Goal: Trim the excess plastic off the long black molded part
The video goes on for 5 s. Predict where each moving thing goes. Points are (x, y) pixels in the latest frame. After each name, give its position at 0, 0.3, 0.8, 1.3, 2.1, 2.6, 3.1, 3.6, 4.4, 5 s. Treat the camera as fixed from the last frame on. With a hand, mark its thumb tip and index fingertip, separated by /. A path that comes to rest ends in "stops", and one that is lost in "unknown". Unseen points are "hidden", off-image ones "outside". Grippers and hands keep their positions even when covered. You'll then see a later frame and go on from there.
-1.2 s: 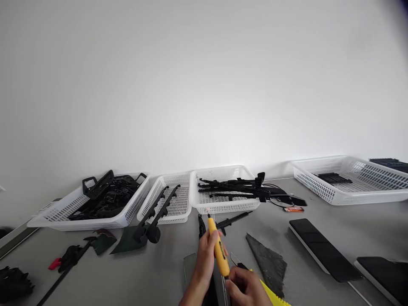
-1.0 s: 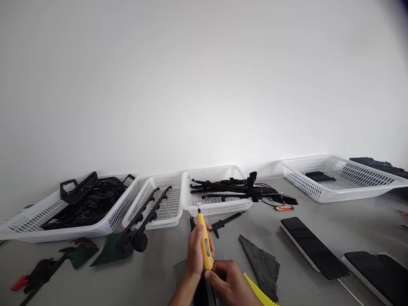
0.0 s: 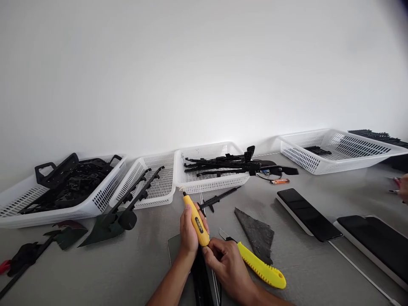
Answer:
yellow rotary tool: (196, 220) (197, 220) (198, 221) (186, 215) (194, 216) (199, 221) (202, 220) (201, 221) (204, 225) (205, 230)
left hand: (189, 203)/(199, 209) (190, 204)/(200, 209) (191, 204)/(201, 210) (181, 197)/(189, 203) (195, 200)/(197, 208) (204, 205)/(204, 216) (206, 209)/(207, 217) (204, 208)/(207, 220) (200, 210)/(219, 208) (199, 207)/(207, 220)
right hand: (203, 248)/(214, 262) (204, 250)/(215, 263) (205, 253)/(217, 265) (203, 258)/(215, 273) (202, 256)/(214, 274) (202, 252)/(214, 269) (203, 250)/(215, 266) (204, 253)/(214, 271) (202, 252)/(202, 229) (206, 248)/(206, 250)

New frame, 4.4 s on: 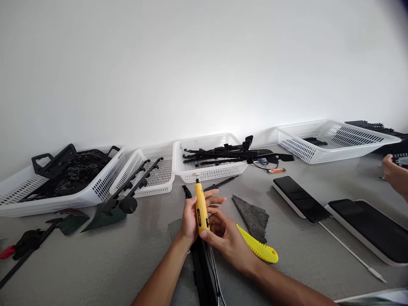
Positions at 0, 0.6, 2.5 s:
yellow rotary tool: (201, 209) (202, 214) (219, 237)
yellow utility knife: (255, 245) (255, 245) (245, 221)
black power cable: (215, 273) (217, 275) (223, 283)
left hand: (197, 194)/(216, 194) (197, 192)/(204, 204) unknown
right hand: (199, 232)/(200, 213) (204, 228)/(204, 231) (245, 221)/(244, 220)

